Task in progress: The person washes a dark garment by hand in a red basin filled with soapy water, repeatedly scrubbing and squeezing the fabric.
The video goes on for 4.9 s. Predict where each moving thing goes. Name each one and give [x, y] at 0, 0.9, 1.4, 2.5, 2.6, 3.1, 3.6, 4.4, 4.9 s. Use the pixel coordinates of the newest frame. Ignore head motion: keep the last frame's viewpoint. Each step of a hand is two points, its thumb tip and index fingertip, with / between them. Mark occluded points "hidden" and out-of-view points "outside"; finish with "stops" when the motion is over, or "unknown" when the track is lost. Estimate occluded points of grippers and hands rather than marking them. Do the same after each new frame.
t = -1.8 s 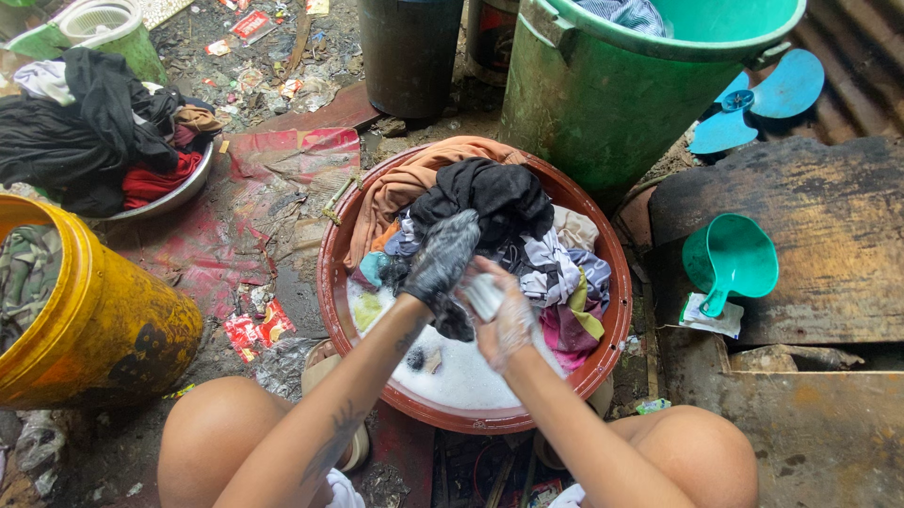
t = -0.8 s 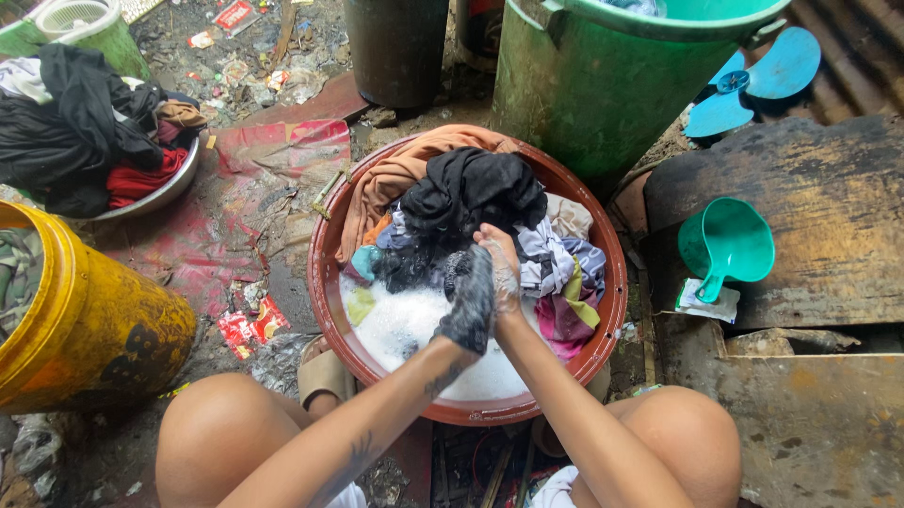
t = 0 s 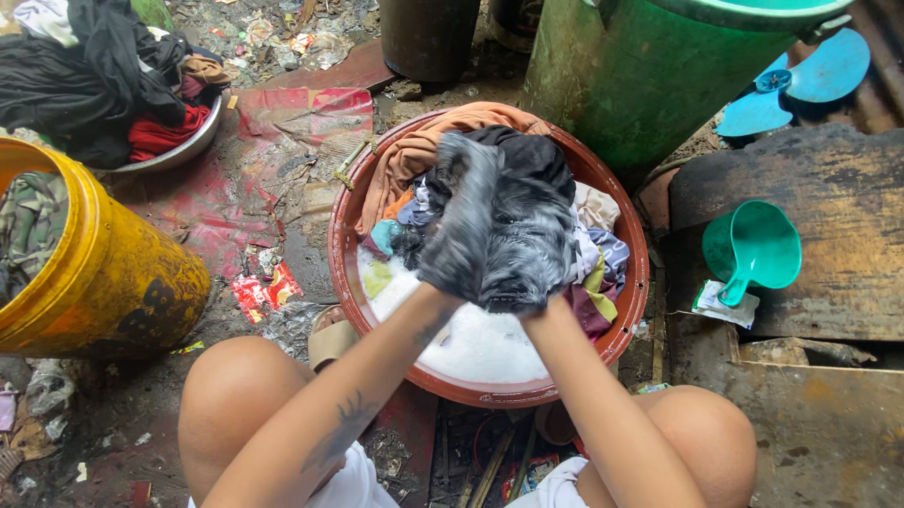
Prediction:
small dark garment: [492, 233] [477, 234] [483, 262] [479, 253] [497, 264] [518, 262] [492, 230] [493, 228] [520, 253]
left hand: [515, 200]/[519, 181] [508, 198]/[515, 208] [508, 235]/[518, 243] [480, 177]/[488, 203] [497, 207]/[505, 227] [531, 208]/[540, 227] [500, 186]/[515, 205] [495, 203]/[513, 206] [531, 229]/[530, 254]
right hand: [526, 209]/[504, 201] [545, 207]/[539, 192] [474, 201]/[469, 203] [537, 171]/[524, 193] [520, 175]/[518, 204] [535, 161]/[542, 195] [486, 180]/[482, 207] [487, 179]/[495, 213] [537, 154]/[544, 180]

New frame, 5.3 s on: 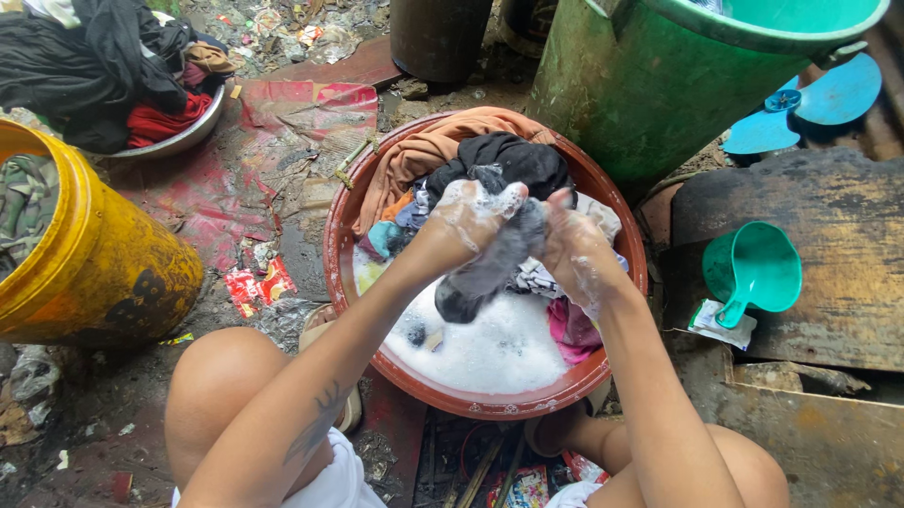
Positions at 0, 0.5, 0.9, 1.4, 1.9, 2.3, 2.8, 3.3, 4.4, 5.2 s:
small dark garment: [494, 254] [513, 263] [518, 256] [511, 254] [513, 264] [514, 244] [506, 273] [498, 214] [505, 234] [496, 238]
left hand: [522, 200]/[519, 206] [515, 222]/[530, 229] [524, 192]/[528, 210] [519, 225]/[526, 237] [548, 219]/[543, 239] [501, 177]/[492, 205] [509, 218]/[528, 238] [460, 142]/[459, 163] [471, 172]/[498, 193] [477, 163]/[486, 188]
right hand: [553, 203]/[519, 212] [513, 198]/[507, 220] [511, 204]/[537, 196] [517, 176]/[530, 211] [547, 182]/[538, 192] [549, 203]/[547, 216] [529, 183]/[530, 222] [559, 215]/[572, 237] [546, 168]/[531, 177] [544, 177]/[543, 192]

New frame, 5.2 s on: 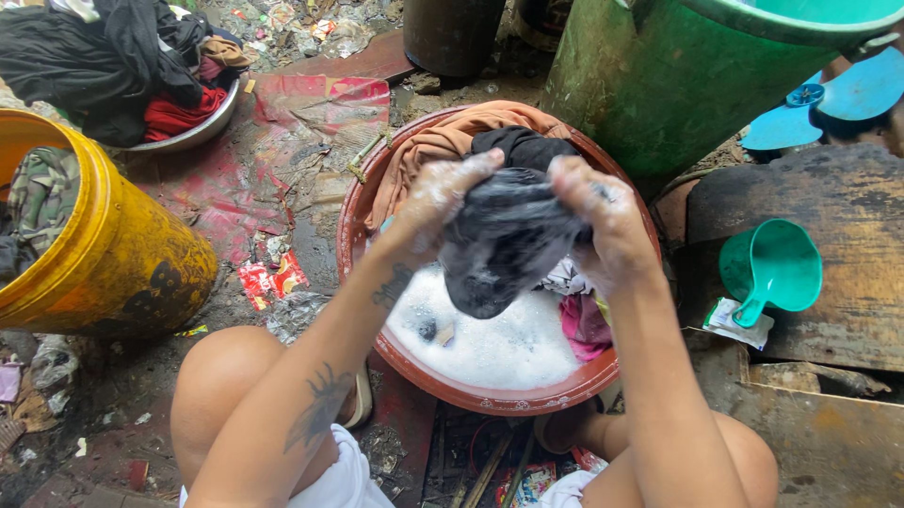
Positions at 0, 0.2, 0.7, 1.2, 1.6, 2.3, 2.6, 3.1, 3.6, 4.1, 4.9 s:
small dark garment: [508, 237] [514, 246] [516, 252] [521, 207] [520, 255] [525, 282] [512, 225] [526, 276] [493, 242] [520, 267] [507, 230]
left hand: [490, 160]/[498, 186] [505, 211]/[523, 223] [522, 211]/[536, 194] [483, 168]/[490, 188] [522, 226]/[535, 240] [514, 269]/[503, 266] [488, 153]/[520, 180] [530, 247]/[540, 256] [489, 169]/[497, 177] [505, 210]/[529, 243] [519, 183]/[527, 196]
right hand: [558, 176]/[557, 191] [509, 179]/[516, 214] [527, 177]/[533, 178] [567, 168]/[561, 165] [525, 188]/[525, 220] [579, 189]/[573, 206] [545, 236]/[550, 227] [534, 179]/[532, 219] [508, 243]/[537, 247] [527, 175]/[523, 212] [569, 199]/[512, 216]

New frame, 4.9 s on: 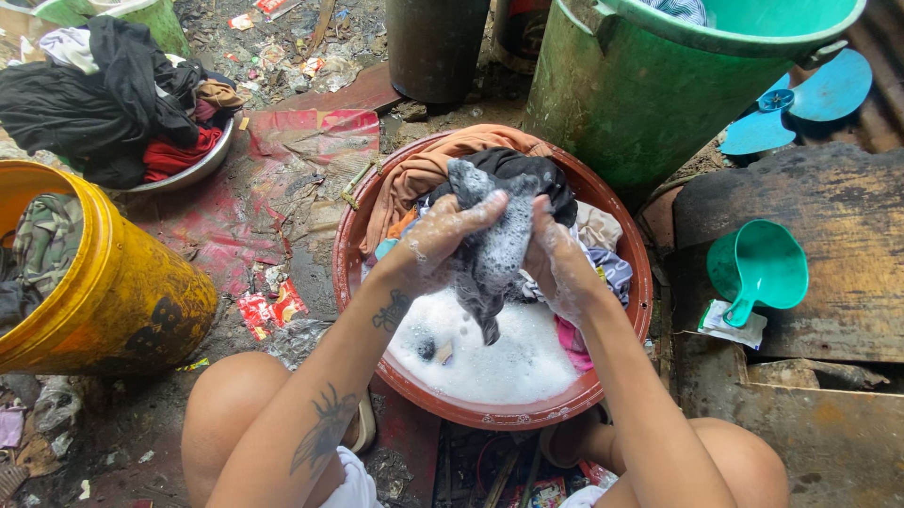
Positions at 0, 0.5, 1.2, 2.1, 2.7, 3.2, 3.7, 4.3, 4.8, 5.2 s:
small dark garment: [493, 243] [502, 253] [502, 255] [495, 282] [506, 251] [516, 276] [533, 268] [512, 276] [512, 256] [508, 220]
left hand: [499, 198]/[508, 209] [515, 228]/[527, 259] [492, 189]/[485, 217] [526, 247]/[531, 237] [484, 186]/[487, 208] [514, 234]/[525, 252] [497, 242]/[488, 254] [499, 235]/[519, 246] [517, 218]/[532, 216] [435, 153]/[449, 166]
right hand: [549, 210]/[498, 229] [489, 201]/[491, 233] [510, 220]/[538, 238] [533, 207]/[517, 222] [533, 254]/[536, 251] [517, 187]/[515, 220] [556, 215]/[586, 186] [497, 196]/[493, 222] [581, 186]/[537, 218] [590, 184]/[581, 178]

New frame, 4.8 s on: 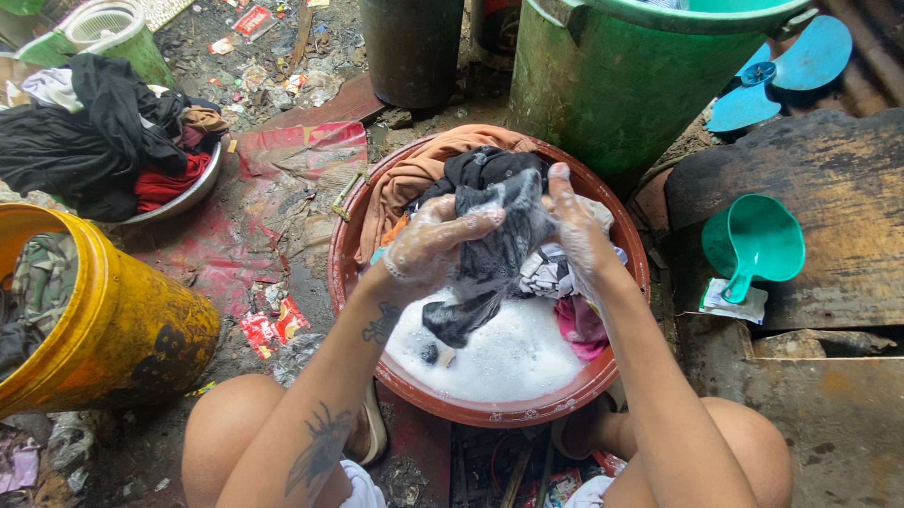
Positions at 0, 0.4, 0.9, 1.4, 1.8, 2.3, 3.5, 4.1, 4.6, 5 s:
small dark garment: [494, 254] [487, 219] [487, 272] [447, 208] [444, 212] [508, 269] [496, 267] [505, 266] [485, 240] [489, 258]
left hand: [492, 217]/[508, 214] [410, 160]/[426, 171] [509, 239]/[510, 250] [421, 172]/[429, 143] [357, 144]/[363, 118] [493, 207]/[501, 223] [474, 224]/[491, 240] [497, 218]/[512, 244] [421, 196]/[430, 205] [491, 239]/[507, 252]
right hand: [557, 180]/[518, 214] [561, 177]/[553, 172] [480, 197]/[485, 232] [491, 246]/[508, 257] [534, 209]/[522, 218] [510, 231]/[501, 226] [527, 181]/[534, 221] [492, 187]/[505, 221] [493, 224]/[489, 189] [467, 225]/[474, 225]

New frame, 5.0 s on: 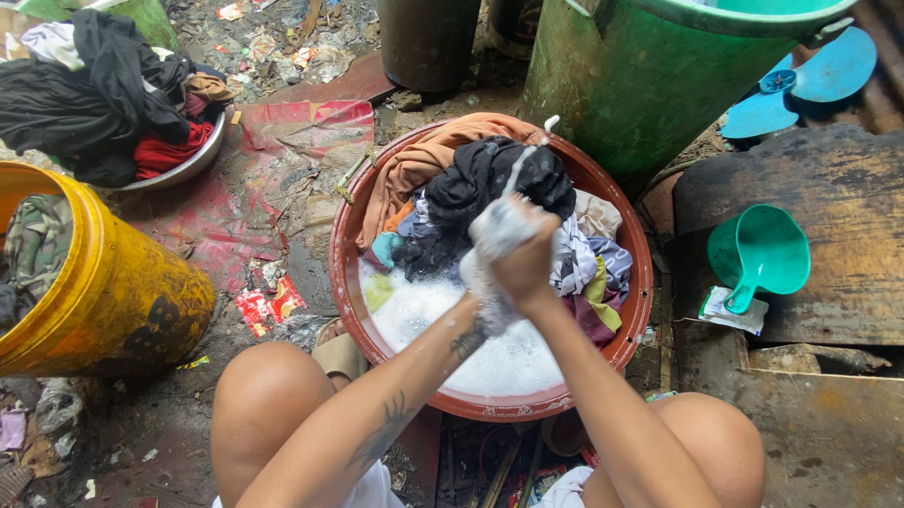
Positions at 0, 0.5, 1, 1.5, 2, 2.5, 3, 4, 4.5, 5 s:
small dark garment: [497, 257] [494, 274] [481, 315] [484, 319] [474, 258] [478, 258] [538, 245] [527, 231] [493, 223] [518, 219]
left hand: [498, 237]/[513, 251] [467, 236]/[467, 233] [469, 316]/[468, 306] [474, 310]/[465, 310] [464, 190]/[447, 182] [445, 207]/[460, 219] [576, 272]/[557, 210] [572, 223]/[567, 219] [515, 189]/[519, 224] [513, 190]/[508, 177]
right hand: [480, 222]/[486, 222] [518, 277]/[542, 293] [501, 342]/[492, 319] [507, 339]/[501, 309] [507, 288]/[500, 276] [511, 267]/[480, 247] [502, 306]/[499, 283] [496, 285]/[515, 236] [480, 274]/[477, 270] [531, 238]/[526, 219]

